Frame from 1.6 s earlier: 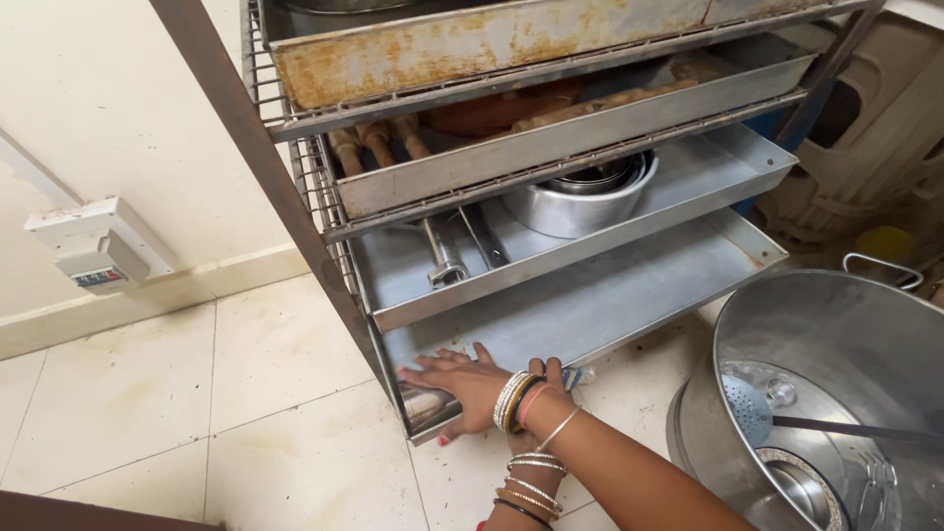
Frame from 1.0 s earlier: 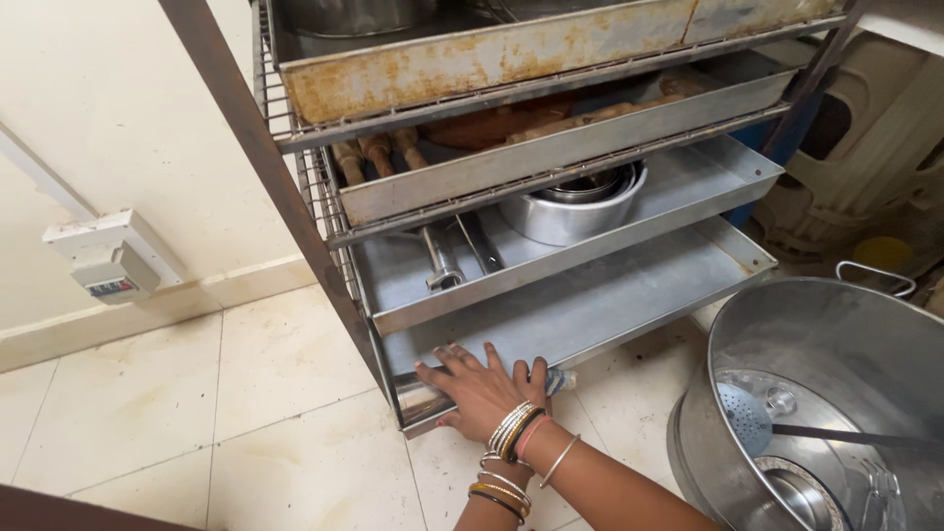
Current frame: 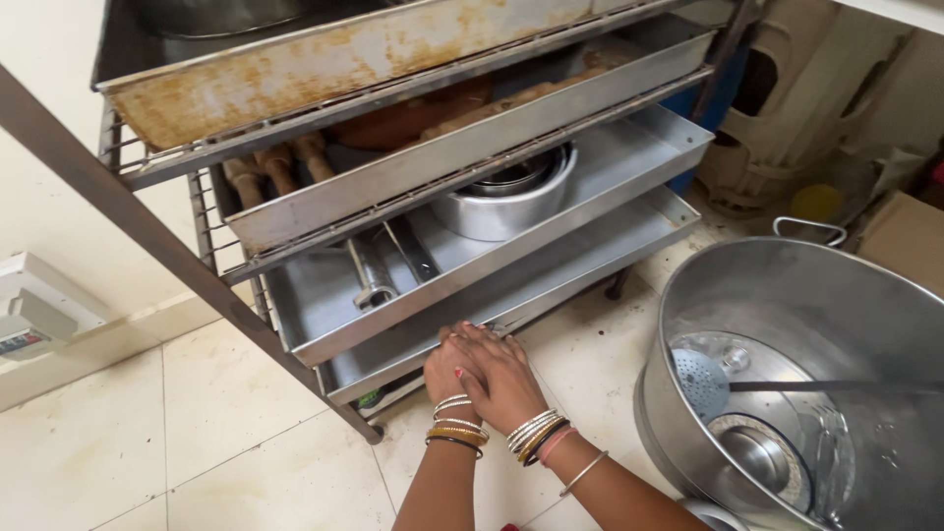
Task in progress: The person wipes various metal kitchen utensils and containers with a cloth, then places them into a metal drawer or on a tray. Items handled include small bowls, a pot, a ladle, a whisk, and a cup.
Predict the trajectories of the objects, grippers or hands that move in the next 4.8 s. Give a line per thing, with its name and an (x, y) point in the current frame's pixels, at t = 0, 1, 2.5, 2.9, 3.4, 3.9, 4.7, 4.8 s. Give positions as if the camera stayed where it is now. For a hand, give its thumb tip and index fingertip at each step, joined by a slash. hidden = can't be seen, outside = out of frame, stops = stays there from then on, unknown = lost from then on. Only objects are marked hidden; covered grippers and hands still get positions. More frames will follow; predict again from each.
yellow and blue striped cloth: hidden (712, 289) (731, 240) outside hidden outside (753, 271) (733, 251)
shallow steel tray: (531, 295) (470, 249) stops
clear plastic lid: (730, 358) hidden (728, 310) hidden hidden hidden (812, 273) (780, 266)
left hand: (479, 335)/(465, 339) (699, 274)/(681, 254) (708, 205)/(681, 176) (858, 75)/outside unknown
right hand: (462, 375)/(455, 333) (745, 308)/(749, 298) (785, 287)/(755, 273) (879, 136)/(827, 89) outside outside (882, 281)/(810, 267) (823, 293)/(776, 295)

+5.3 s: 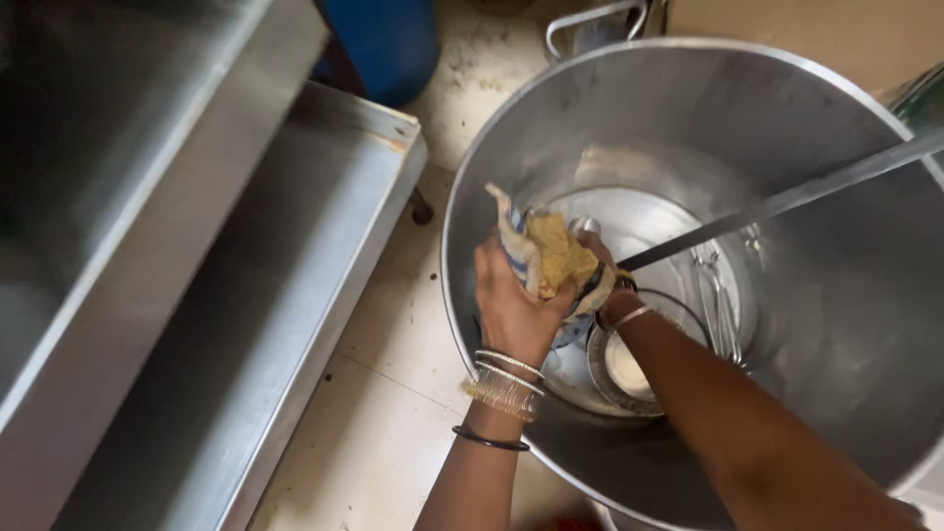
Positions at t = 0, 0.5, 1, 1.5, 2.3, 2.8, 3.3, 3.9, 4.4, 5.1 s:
yellow and blue striped cloth: (553, 257) (555, 262) (494, 372) outside hidden hidden hidden outside outside outside
clear plastic lid: (567, 322) (585, 338) (602, 355) outside hidden outside hidden outside outside outside
left hand: (576, 275)/(511, 222) (572, 286)/(506, 217) (432, 371)/(445, 321) outside unknown
right hand: (557, 238)/(538, 239) (561, 239)/(527, 243) (650, 283)/(573, 288) outside unknown

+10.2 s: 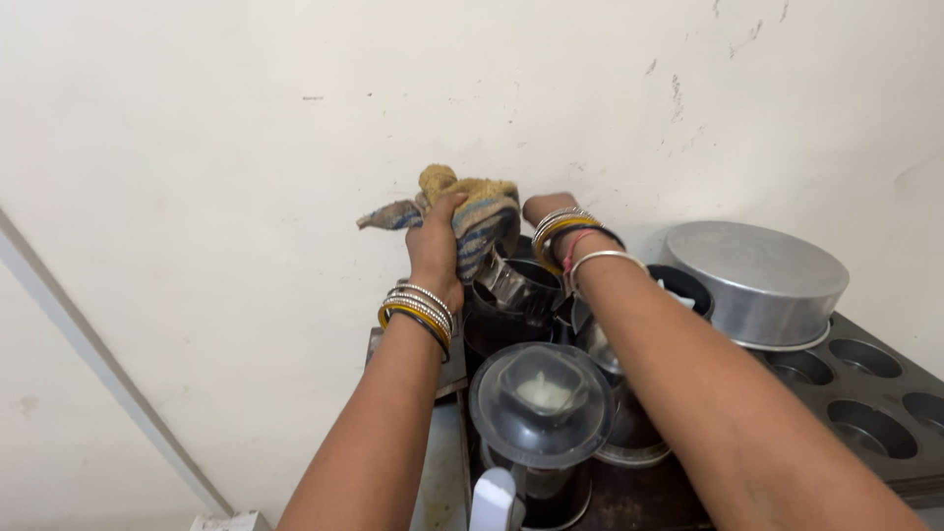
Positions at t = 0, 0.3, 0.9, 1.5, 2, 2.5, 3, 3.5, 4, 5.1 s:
yellow and blue striped cloth: (462, 215) (469, 184) (629, 302) outside outside outside outside outside outside outside
left hand: (459, 192)/(470, 205) (463, 164)/(482, 172) (631, 296)/(636, 296) outside outside outside outside outside outside outside
right hand: (535, 213)/(539, 221) (529, 156)/(509, 181) (697, 273)/(659, 265) outside outside outside outside outside outside outside

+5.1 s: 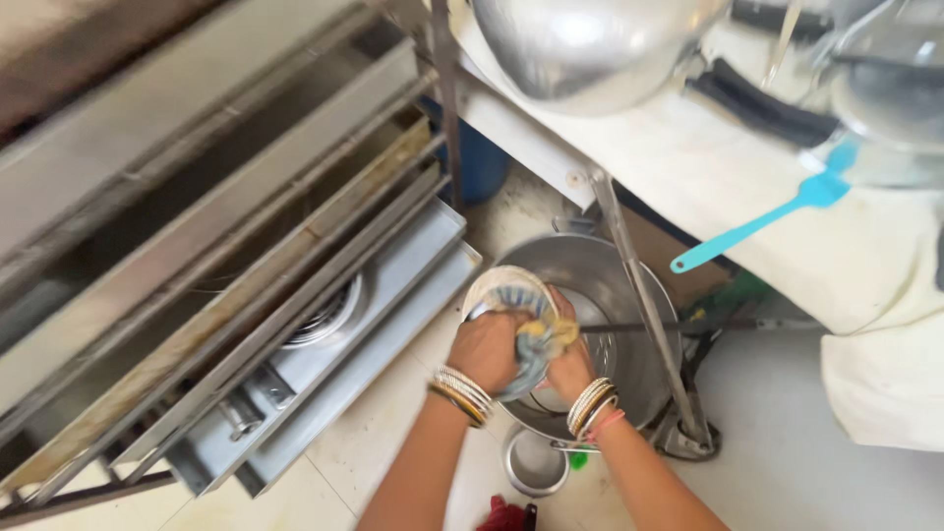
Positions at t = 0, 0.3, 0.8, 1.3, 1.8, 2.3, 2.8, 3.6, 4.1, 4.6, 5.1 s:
yellow and blue striped cloth: (531, 336) (484, 301) (470, 383) (397, 443) (181, 473) (432, 368) (444, 470) (404, 328) (412, 352) (414, 351) (402, 328)
steel bowl on patterned white dish: (509, 299) (491, 299) (440, 364) (410, 368) (454, 355) (487, 415) (491, 379) (414, 266) (410, 254) (396, 249) (394, 238)
left hand: (516, 339)/(535, 315) (493, 325)/(488, 316) (459, 389)/(468, 373) (328, 431)/(345, 397) outside (412, 355)/(425, 346) (427, 452)/(433, 435) (363, 325)/(377, 322) (374, 350)/(387, 349) (374, 347)/(389, 345) (359, 330)/(375, 326)
right hand: (534, 330)/(543, 298) (533, 340)/(532, 284) (507, 374)/(493, 315) (490, 356)/(478, 322) (491, 367)/(462, 363) (495, 402)/(452, 413) (525, 395)/(516, 380) (446, 278)/(443, 274) (440, 264)/(459, 250) (423, 249)/(466, 231) (422, 268)/(457, 237)

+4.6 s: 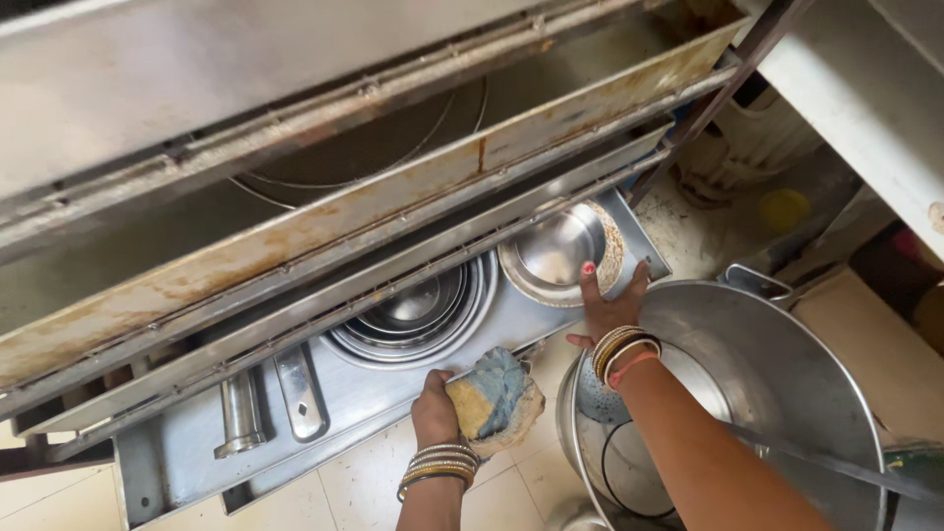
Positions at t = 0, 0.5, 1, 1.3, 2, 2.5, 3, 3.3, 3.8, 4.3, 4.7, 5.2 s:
yellow and blue striped cloth: (494, 401) (487, 358) (350, 416) (354, 396) (377, 444) (370, 405) (554, 476) (678, 499) (670, 518) (623, 477) outside (642, 466)
shallow steel tray: (273, 479) (273, 479) (273, 479) (273, 479) (427, 349) (386, 339) (346, 328) stops
shallow steel tray: (398, 354) (390, 342) (417, 321) (437, 297) (406, 318) (406, 318) (406, 318) (406, 318) hidden hidden hidden hidden
wire whisk: hidden hidden hidden hidden hidden hidden hidden hidden (715, 493) (710, 496) (699, 505) hidden
left hand: (440, 372)/(459, 376) (428, 338)/(448, 339) (268, 398)/(281, 407) (287, 361)/(281, 371) (318, 416)/(338, 433) (311, 381)/(309, 384) (479, 415)/(519, 434) (626, 425)/(635, 452) (660, 469)/(635, 475) (678, 496)/(667, 484) (669, 490)/(654, 477) (704, 508)/(690, 497)
right hand: (581, 264)/(646, 261) (568, 291)/(627, 264) (492, 299)/(485, 306) (494, 277)/(490, 281) (493, 343)/(482, 345) (464, 304)/(492, 297) (629, 457)/(626, 444) (688, 465)/(676, 449) (670, 505)/(674, 501) outside (676, 522)/(667, 527) (680, 509)/(677, 513)

